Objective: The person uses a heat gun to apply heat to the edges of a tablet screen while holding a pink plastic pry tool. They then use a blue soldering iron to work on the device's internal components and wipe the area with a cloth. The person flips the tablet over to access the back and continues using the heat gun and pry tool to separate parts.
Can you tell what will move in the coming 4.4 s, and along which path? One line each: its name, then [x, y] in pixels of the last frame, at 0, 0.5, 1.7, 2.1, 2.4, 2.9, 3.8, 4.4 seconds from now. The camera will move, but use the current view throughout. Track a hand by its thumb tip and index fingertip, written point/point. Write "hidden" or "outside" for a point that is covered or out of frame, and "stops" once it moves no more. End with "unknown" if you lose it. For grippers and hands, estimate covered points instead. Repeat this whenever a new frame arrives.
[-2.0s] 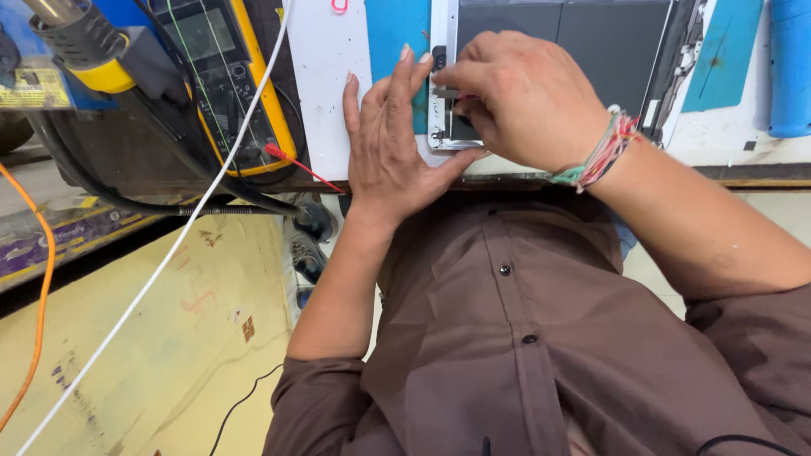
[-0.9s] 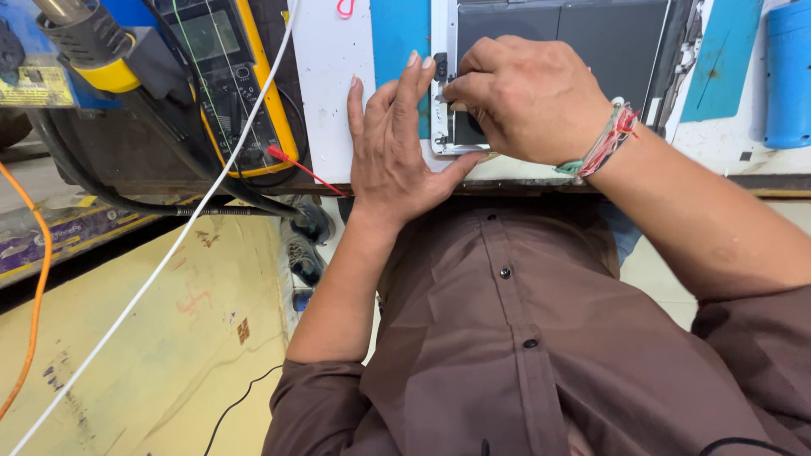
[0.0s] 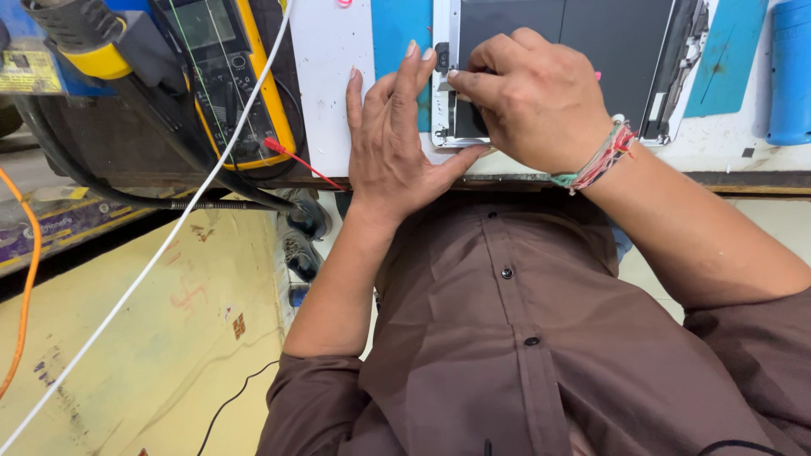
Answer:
opened tablet with silver frame: [564, 48] [563, 48] [582, 35] [582, 36] [587, 34] [590, 31] [586, 38] [578, 30]
pink-handled blade pry tool: [532, 81] [530, 68] [548, 81] [547, 80] [551, 73] [551, 55] [534, 62] [506, 84]
left hand: [491, 154]/[408, 48] [489, 156]/[417, 49] [504, 136]/[440, 32] [500, 137]/[441, 35] [503, 137]/[441, 37] [508, 132]/[432, 32] [507, 136]/[440, 35] [465, 119]/[437, 71]
right hand: [476, 91]/[456, 87] [484, 96]/[457, 87] [503, 96]/[486, 89] [499, 96]/[484, 93] [496, 85]/[494, 74] [497, 66]/[486, 51] [504, 97]/[475, 95] [475, 94]/[468, 82]

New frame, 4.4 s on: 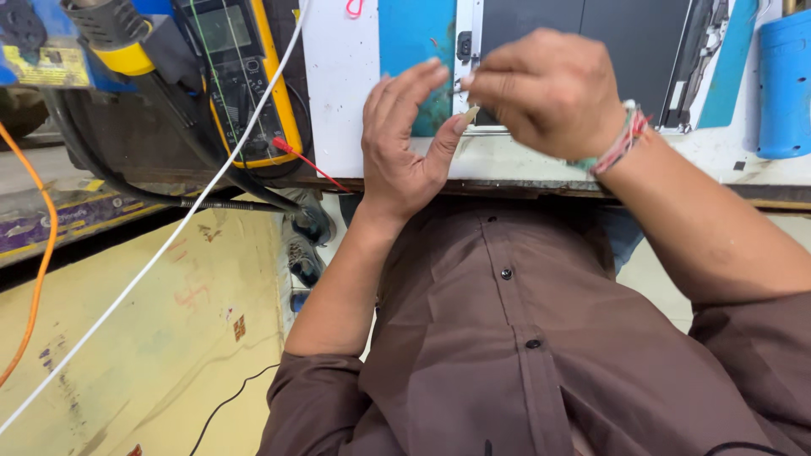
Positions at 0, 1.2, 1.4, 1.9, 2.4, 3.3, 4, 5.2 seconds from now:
pink-handled blade pry tool: [507, 86] [571, 169] [550, 188] [538, 197] [487, 202] [547, 200] [458, 214] [489, 84]
black and yellow heat gun: [125, 58] [121, 49] [106, 43] [14, 16] [217, 244] [460, 177] [412, 150] [410, 99]
left hand: [467, 119]/[442, 72] [172, 111]/[184, 129] [151, 111]/[177, 130] [88, 99]/[134, 110] [237, 270]/[237, 271] [415, 246]/[393, 204] [315, 221]/[285, 158] [378, 51]/[373, 66]
right hand: [478, 95]/[470, 84] [540, 161]/[552, 147] [523, 178]/[530, 165] [511, 184]/[518, 173] [473, 198]/[472, 186] [456, 211]/[420, 174] [414, 213]/[429, 147] [499, 84]/[477, 86]

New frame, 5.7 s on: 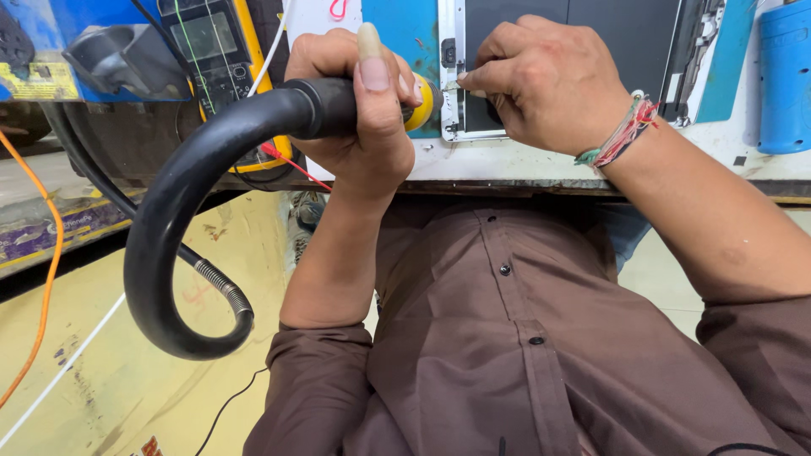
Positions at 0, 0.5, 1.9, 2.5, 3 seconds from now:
left hand: [375, 60]/[370, 70] [379, 68]/[374, 77] [350, 42]/[354, 58] [357, 27]/[360, 44] [358, 45]/[359, 68]

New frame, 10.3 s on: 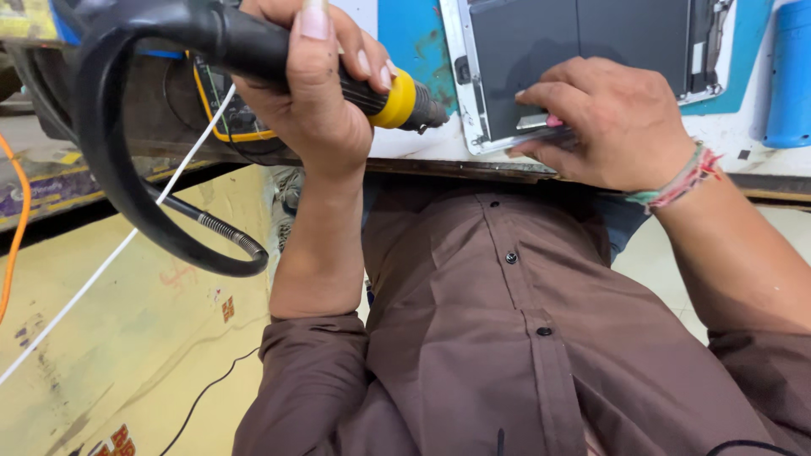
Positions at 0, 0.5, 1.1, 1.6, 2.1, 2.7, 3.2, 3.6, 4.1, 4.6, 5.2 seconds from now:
opened tablet with silver frame: [579, 41] [563, 32] stops
pink-handled blade pry tool: [555, 120] [507, 82] [493, 94] [490, 98] [494, 108] [483, 104] [514, 64] [510, 65] [511, 65] [528, 74] [571, 84]
black and yellow heat gun: [390, 98] [393, 101] [405, 89] [409, 87] [387, 103] [361, 153] [394, 137] [389, 138] [282, 170] [6, 92] [106, 48]
left hand: [311, 16]/[316, 32] [321, 14]/[336, 27] [342, 8]/[354, 28] [349, 12]/[355, 35] [308, 47]/[314, 61] [284, 130]/[293, 136] [343, 126]/[340, 123] [342, 128]/[340, 124] [166, 203]/[192, 194] outside [88, 73]/[132, 49]
right hand: [519, 148]/[524, 96] [510, 91]/[501, 62] [503, 96]/[484, 96] [509, 102]/[480, 108] [505, 113]/[483, 119] [502, 101]/[473, 105] [499, 100]/[469, 108] [497, 103]/[466, 114] [514, 108]/[472, 117] [500, 83]/[499, 80] [547, 82]/[554, 71]

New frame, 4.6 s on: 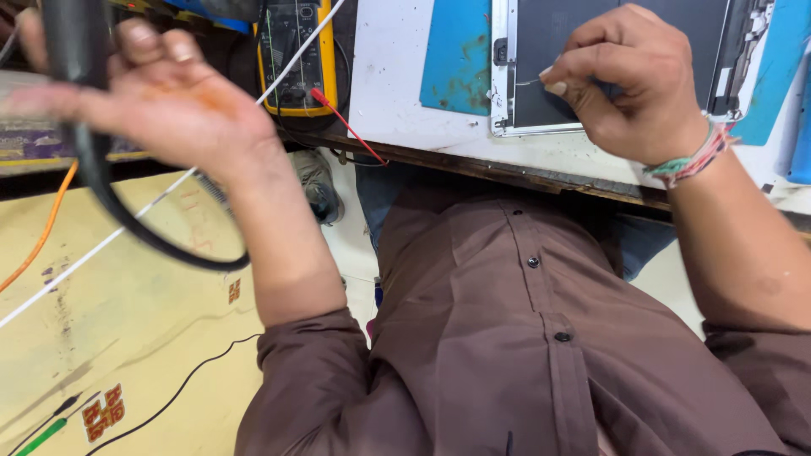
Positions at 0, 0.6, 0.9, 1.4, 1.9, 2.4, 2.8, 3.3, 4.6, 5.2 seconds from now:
opened tablet with silver frame: [623, 46] [623, 46] [623, 46] [623, 46] [623, 46] [623, 46] [640, 32] [638, 36] stops
pink-handled blade pry tool: [583, 79] [624, 93] [633, 97] hidden hidden hidden hidden hidden hidden hidden
black and yellow heat gun: [79, 32] [178, 2] outside stops
blue soldering iron tool: [803, 137] [803, 137] [803, 137] outside outside [655, 178] [617, 156] [597, 165] [601, 155] [598, 150]
left hand: [27, 109]/[25, 13] [149, 26]/[192, 9] [162, 56]/[216, 30] [439, 111]/[418, 90] [502, 141]/[472, 88] [507, 130]/[476, 80] [506, 134]/[484, 74] [511, 132]/[488, 71] [512, 132]/[490, 92] [509, 128]/[490, 91]
right hand: [552, 85]/[553, 81] [598, 89]/[608, 79] [603, 86]/[612, 80] outside outside [618, 198]/[650, 163] [585, 171]/[621, 142] [569, 185]/[603, 155] [574, 169]/[611, 145] [571, 165]/[609, 141]

